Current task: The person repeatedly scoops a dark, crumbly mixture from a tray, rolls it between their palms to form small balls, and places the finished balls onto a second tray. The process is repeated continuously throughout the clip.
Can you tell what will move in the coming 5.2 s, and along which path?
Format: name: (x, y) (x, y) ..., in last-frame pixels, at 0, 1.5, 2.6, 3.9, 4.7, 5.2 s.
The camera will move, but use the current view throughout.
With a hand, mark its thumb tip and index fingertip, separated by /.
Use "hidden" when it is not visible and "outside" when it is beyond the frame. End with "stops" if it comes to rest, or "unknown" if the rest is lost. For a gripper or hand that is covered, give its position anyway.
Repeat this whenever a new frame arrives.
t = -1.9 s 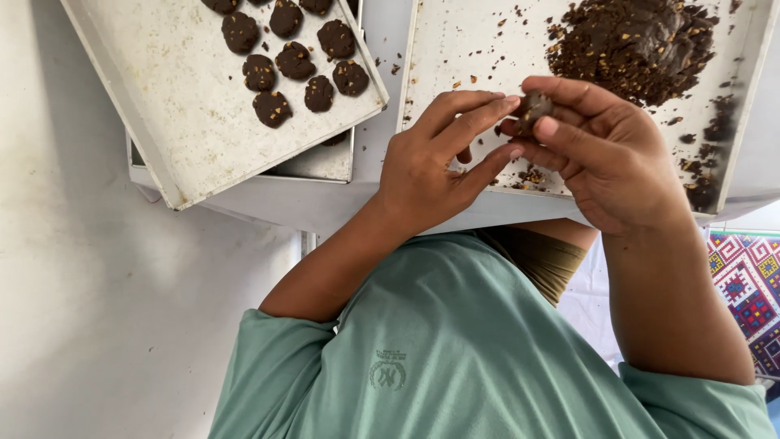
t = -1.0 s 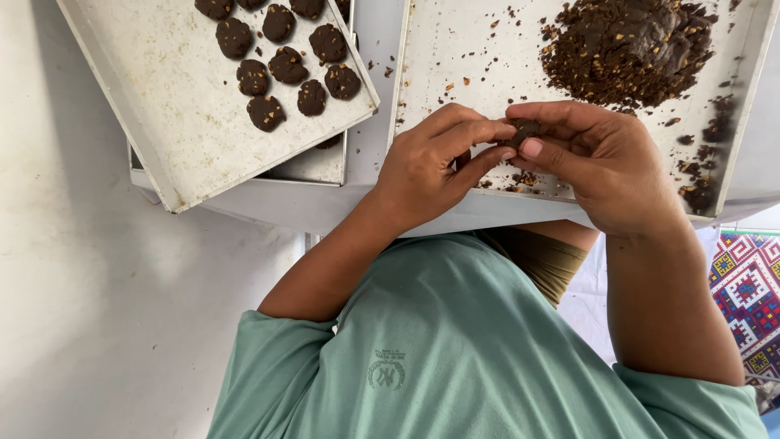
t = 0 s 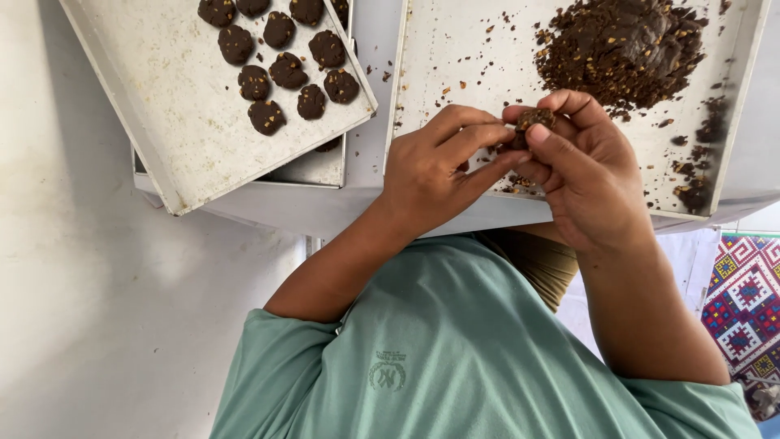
small ball of dark chocolate nut dough: (534, 124) (557, 122) (466, 125) hidden hidden (442, 129)
left hand: (523, 152)/(508, 132) (495, 127)/(495, 115) (416, 51)/(465, 62) (409, 84)/(501, 62) (392, 80)/(490, 49) (392, 62)/(476, 41)
right hand: (539, 131)/(546, 111) (551, 129)/(581, 107) (476, 179)/(455, 152) (447, 216)/(451, 137) (439, 217)/(440, 141) (459, 198)/(463, 117)

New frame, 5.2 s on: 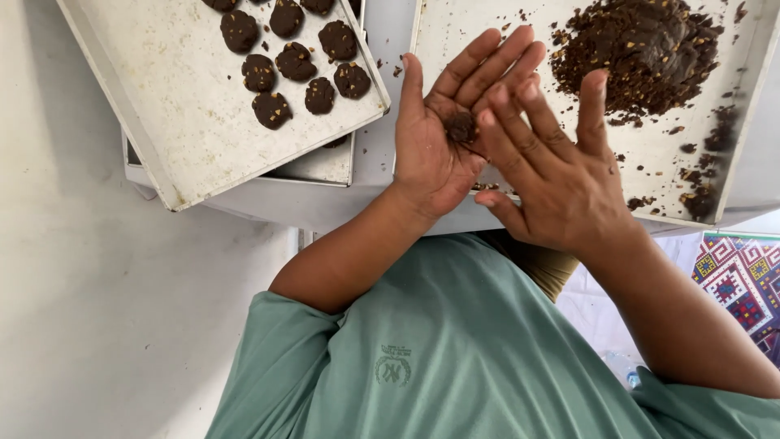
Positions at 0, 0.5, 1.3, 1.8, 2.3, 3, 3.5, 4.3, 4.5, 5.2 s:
small ball of dark chocolate nut dough: (459, 126) (468, 141) (481, 164) hidden hidden (479, 160) (479, 152) (470, 147) stops
left hand: (410, 54)/(501, 35) (419, 69)/(522, 48) (446, 86)/(544, 83) (453, 76)/(535, 82) (460, 76)/(552, 86) (456, 78)/(522, 89) (456, 75)/(506, 85) (425, 77)/(492, 78) (420, 79)/(494, 73) (393, 70)/(497, 43)
right hand: (475, 197)/(480, 114) (448, 208)/(447, 119) (497, 177)/(489, 155) (499, 171)/(479, 164) (497, 164)/(477, 169) (489, 162)/(478, 141) (487, 154)/(485, 152) (470, 190)/(472, 135) (474, 195)/(474, 136) (453, 229)/(450, 162)

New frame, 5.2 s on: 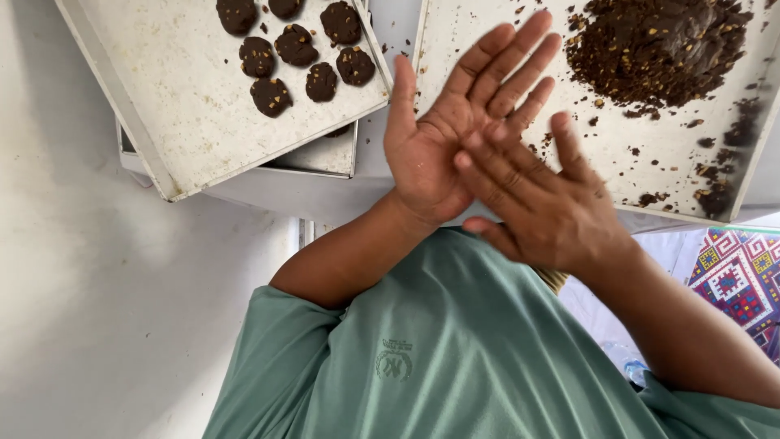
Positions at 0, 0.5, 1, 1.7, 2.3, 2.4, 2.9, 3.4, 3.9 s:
small ball of dark chocolate nut dough: (483, 139) (485, 135) (465, 148) (461, 146) (458, 143) (457, 143) (463, 136) (468, 128) (475, 119)
left hand: (399, 57)/(511, 30) (397, 61)/(509, 28) (399, 62)/(497, 32) (403, 55)/(493, 38) (405, 61)/(464, 63) (402, 60)/(461, 64) (412, 58)/(514, 46) (399, 53)/(504, 29) (414, 53)/(525, 28)
right hand: (459, 226)/(457, 156) (483, 197)/(492, 111) (481, 212)/(485, 125) (481, 206)/(472, 130) (479, 214)/(469, 143) (473, 208)/(465, 146) (462, 223)/(453, 134) (460, 214)/(450, 140) (464, 184)/(472, 86)

